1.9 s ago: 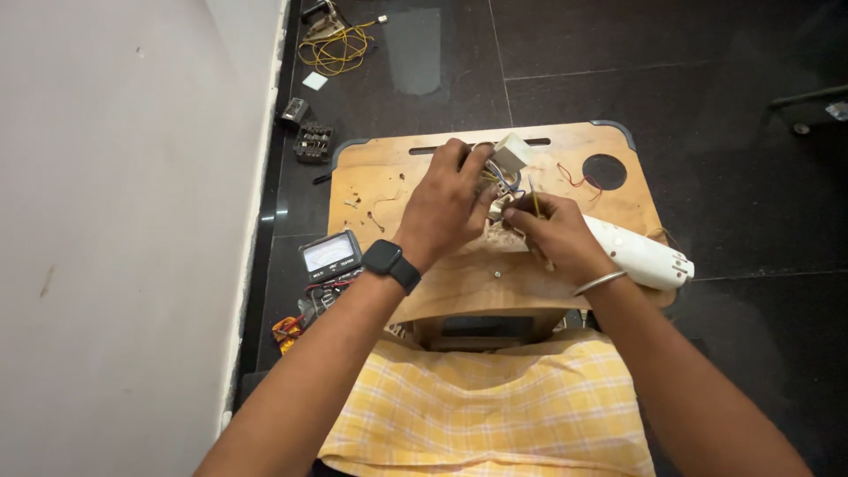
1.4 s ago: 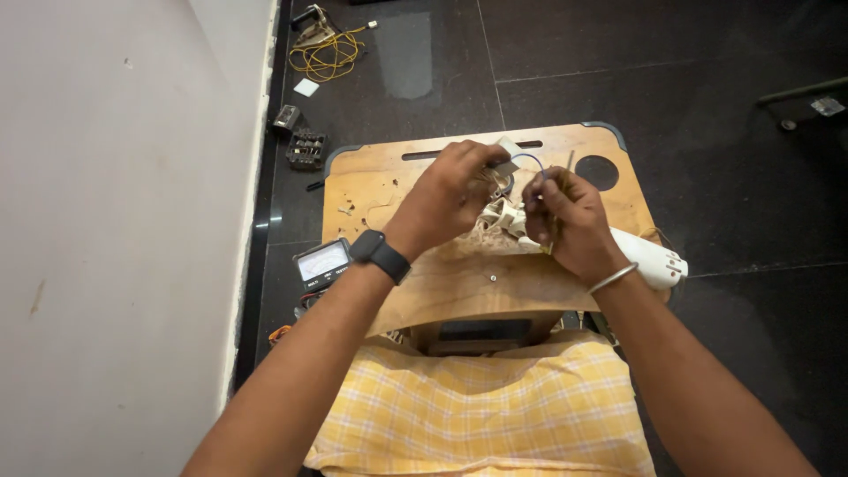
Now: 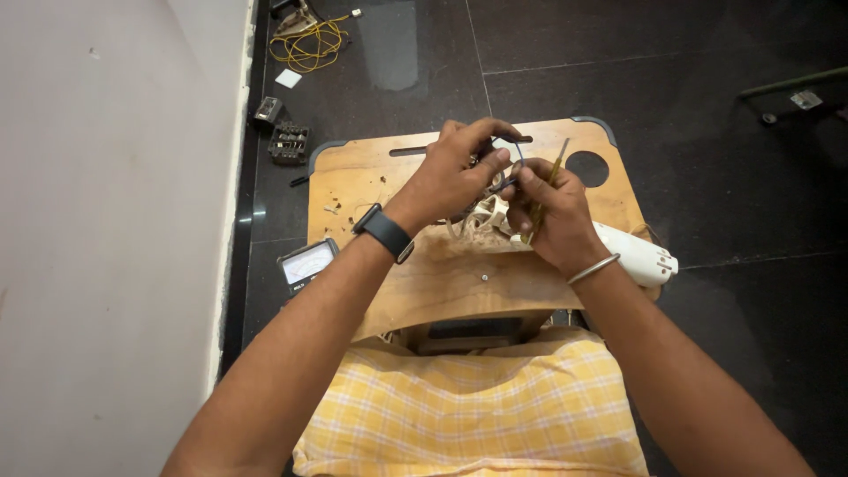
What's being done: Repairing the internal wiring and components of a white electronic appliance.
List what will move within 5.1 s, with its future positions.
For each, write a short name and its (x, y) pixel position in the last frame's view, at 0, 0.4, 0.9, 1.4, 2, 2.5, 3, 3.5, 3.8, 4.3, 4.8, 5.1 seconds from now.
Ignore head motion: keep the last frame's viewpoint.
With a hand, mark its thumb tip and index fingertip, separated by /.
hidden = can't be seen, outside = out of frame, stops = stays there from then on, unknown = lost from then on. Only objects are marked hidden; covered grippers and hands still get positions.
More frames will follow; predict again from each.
yellow-handled screwdriver: (553, 179) (558, 180) (555, 181) (548, 193) (554, 175) (485, 272) (464, 251) (446, 244) (445, 240) (444, 241) (438, 237) (432, 234)
left hand: (507, 156)/(515, 138) (514, 158)/(520, 137) (512, 154)/(517, 133) (501, 155)/(516, 141) (501, 182)/(506, 168) (496, 172)/(491, 161) (488, 176)/(489, 165) stops
right hand: (527, 169)/(515, 173) (522, 169)/(514, 171) (524, 171)/(515, 174) (527, 170)/(518, 174) (517, 164)/(523, 172) (489, 256)/(477, 250) (475, 245)/(447, 240) (451, 241)/(441, 236) (449, 239)/(441, 234) (446, 240)/(437, 236) (435, 231)/(429, 231) (443, 225)/(430, 228)

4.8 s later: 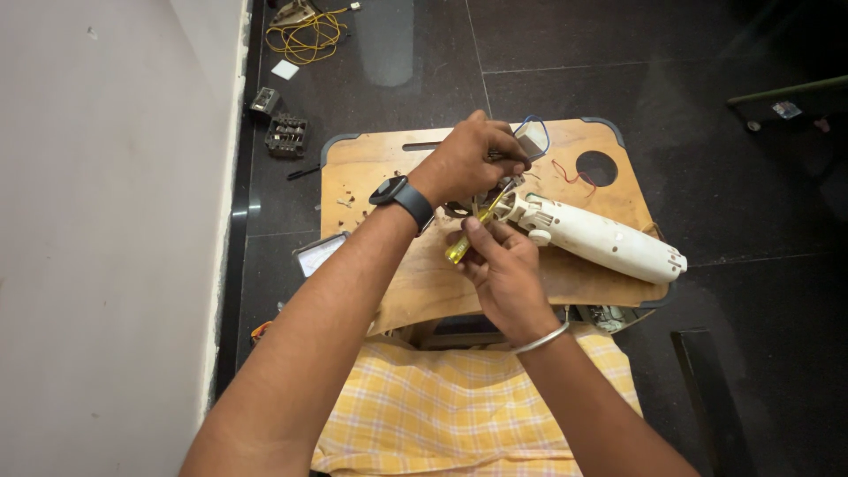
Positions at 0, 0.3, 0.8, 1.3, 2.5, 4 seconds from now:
yellow-handled screwdriver: (474, 228) (470, 225) (495, 217) (486, 228) (486, 238) (483, 235)
right hand: (473, 222)/(465, 222) (481, 216)/(467, 219) (475, 203)/(474, 213) (500, 219)/(481, 215) (494, 202)/(480, 204) (499, 215)/(491, 214)

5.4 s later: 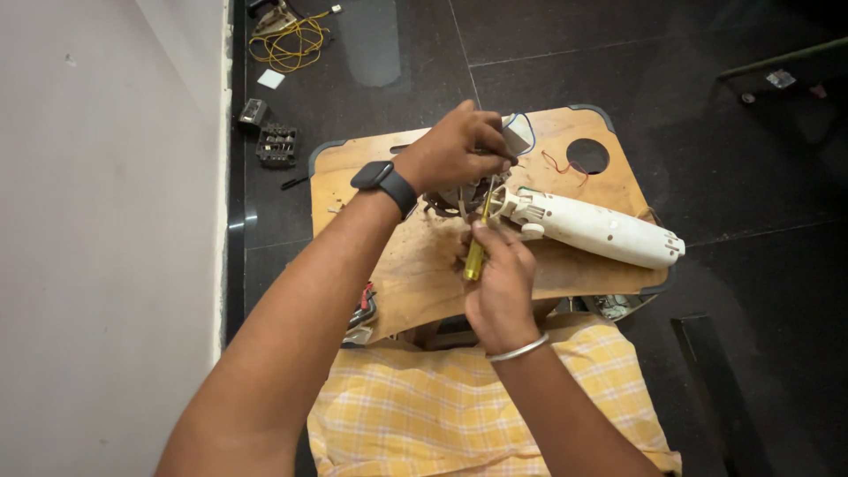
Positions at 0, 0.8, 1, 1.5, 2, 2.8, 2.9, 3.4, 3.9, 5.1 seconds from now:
right hand: (482, 224)/(474, 219) (460, 217)/(468, 221) (460, 215)/(473, 219) (466, 210)/(481, 219) (471, 205)/(485, 220) (478, 194)/(484, 212) (479, 189)/(484, 207) (479, 195)/(483, 213) (484, 196)/(482, 210) (489, 209)/(484, 215)

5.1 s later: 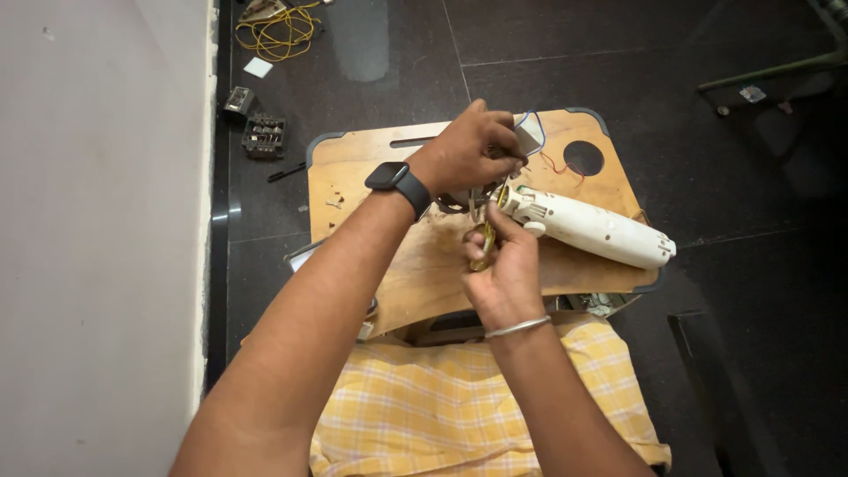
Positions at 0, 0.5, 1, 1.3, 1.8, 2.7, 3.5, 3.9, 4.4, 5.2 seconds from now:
yellow-handled screwdriver: (489, 232) (492, 225) (493, 224) (498, 203) (562, 180) (593, 115) (593, 151) (594, 150) (586, 154) (581, 163)
white appliance with exposed motor and wiring: (526, 204) (527, 206) (526, 206) (529, 205) (527, 203) (549, 199) (555, 197) (558, 190) (543, 188) (546, 190)
left hand: (518, 167)/(516, 161) (516, 170)/(517, 163) (519, 171)/(518, 164) (518, 169)/(518, 165) (509, 161)/(523, 150) (522, 131)/(520, 126) (524, 172)/(528, 134) (517, 162)/(501, 120) (496, 115)/(490, 107) (507, 108)/(495, 115)
right hand: (496, 206)/(491, 212) (504, 207)/(492, 216) (504, 202)/(490, 206) (503, 199)/(496, 203) (535, 180)/(538, 166) (564, 121)/(563, 123) (557, 144)/(565, 136) (554, 149)/(563, 143) (551, 157)/(550, 146) (549, 159)/(546, 150)

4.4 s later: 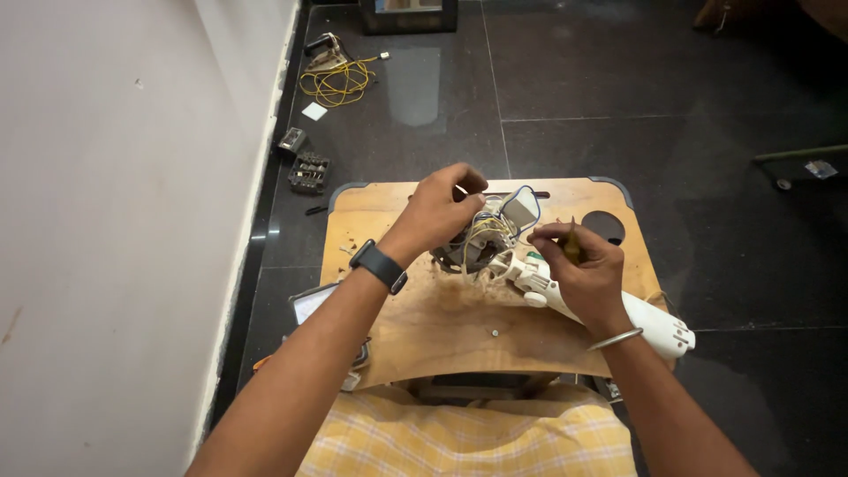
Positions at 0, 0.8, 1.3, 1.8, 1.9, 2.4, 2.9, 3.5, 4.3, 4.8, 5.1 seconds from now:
yellow-handled screwdriver: (572, 244) (565, 254) (553, 266) (545, 277) (542, 278) (551, 275) (532, 285) (539, 283) (527, 291) (546, 274) (540, 279)
white appliance with exposed motor and wiring: (526, 273) (526, 277) (522, 278) (520, 281) (519, 281) (524, 285) (518, 283) (516, 283) (512, 285) (519, 286) (512, 282)
left hand: (482, 196)/(480, 186) (489, 193)/(482, 195) (503, 226)/(514, 193) (510, 249)/(532, 221) (516, 245)/(537, 223) (483, 194)/(484, 187) (503, 254)/(514, 248) (504, 243)/(520, 237) stops
right hand: (537, 242)/(536, 231) (532, 245)/(529, 237) (530, 245)/(530, 236) (524, 246)/(539, 249) (520, 245)/(547, 252) (528, 247)/(542, 246) (523, 252)/(524, 251) (527, 254)/(523, 251) (523, 258)/(535, 264) (526, 257)/(526, 251) (522, 258)/(521, 253)

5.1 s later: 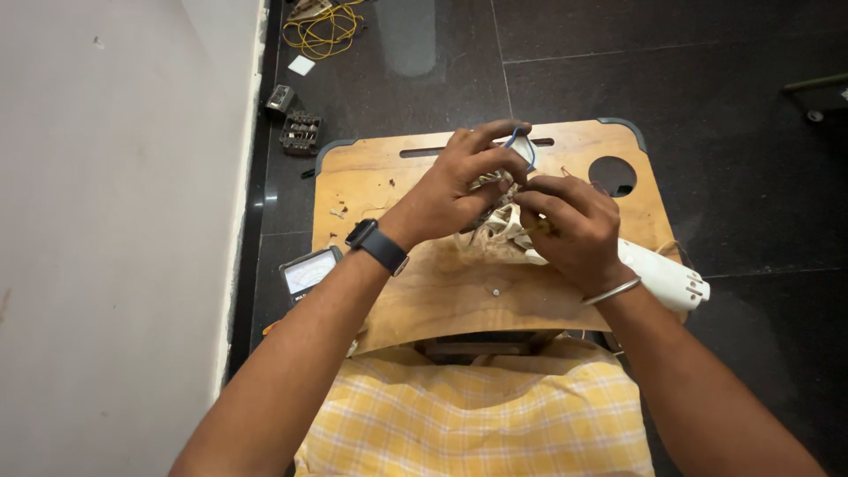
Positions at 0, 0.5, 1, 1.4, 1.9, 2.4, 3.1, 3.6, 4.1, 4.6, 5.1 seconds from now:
yellow-handled screwdriver: (543, 225) (540, 222) (540, 227) (561, 220) (588, 212) (550, 207) (584, 191) (578, 182) (578, 180) (571, 181) (568, 186)
white appliance with exposed motor and wiring: (513, 229) (515, 230) (514, 231) (521, 232) (531, 230) (512, 225) stops
left hand: (506, 189)/(521, 178) (509, 188)/(522, 175) (508, 187)/(523, 177) (508, 194)/(523, 174) (514, 193)/(515, 174) (513, 191)/(515, 172) (499, 196)/(521, 169) (497, 195)/(517, 168) (497, 197)/(517, 168) (500, 198)/(518, 168) (502, 197)/(516, 157)
right hand: (524, 203)/(522, 197) (521, 200)/(523, 194) (522, 204)/(520, 196) (532, 197)/(524, 193) (545, 190)/(558, 188) (528, 183)/(520, 199) (524, 189)/(524, 186) (530, 185)/(527, 190) (532, 184)/(529, 192) (525, 184)/(524, 193) (518, 185)/(525, 193)

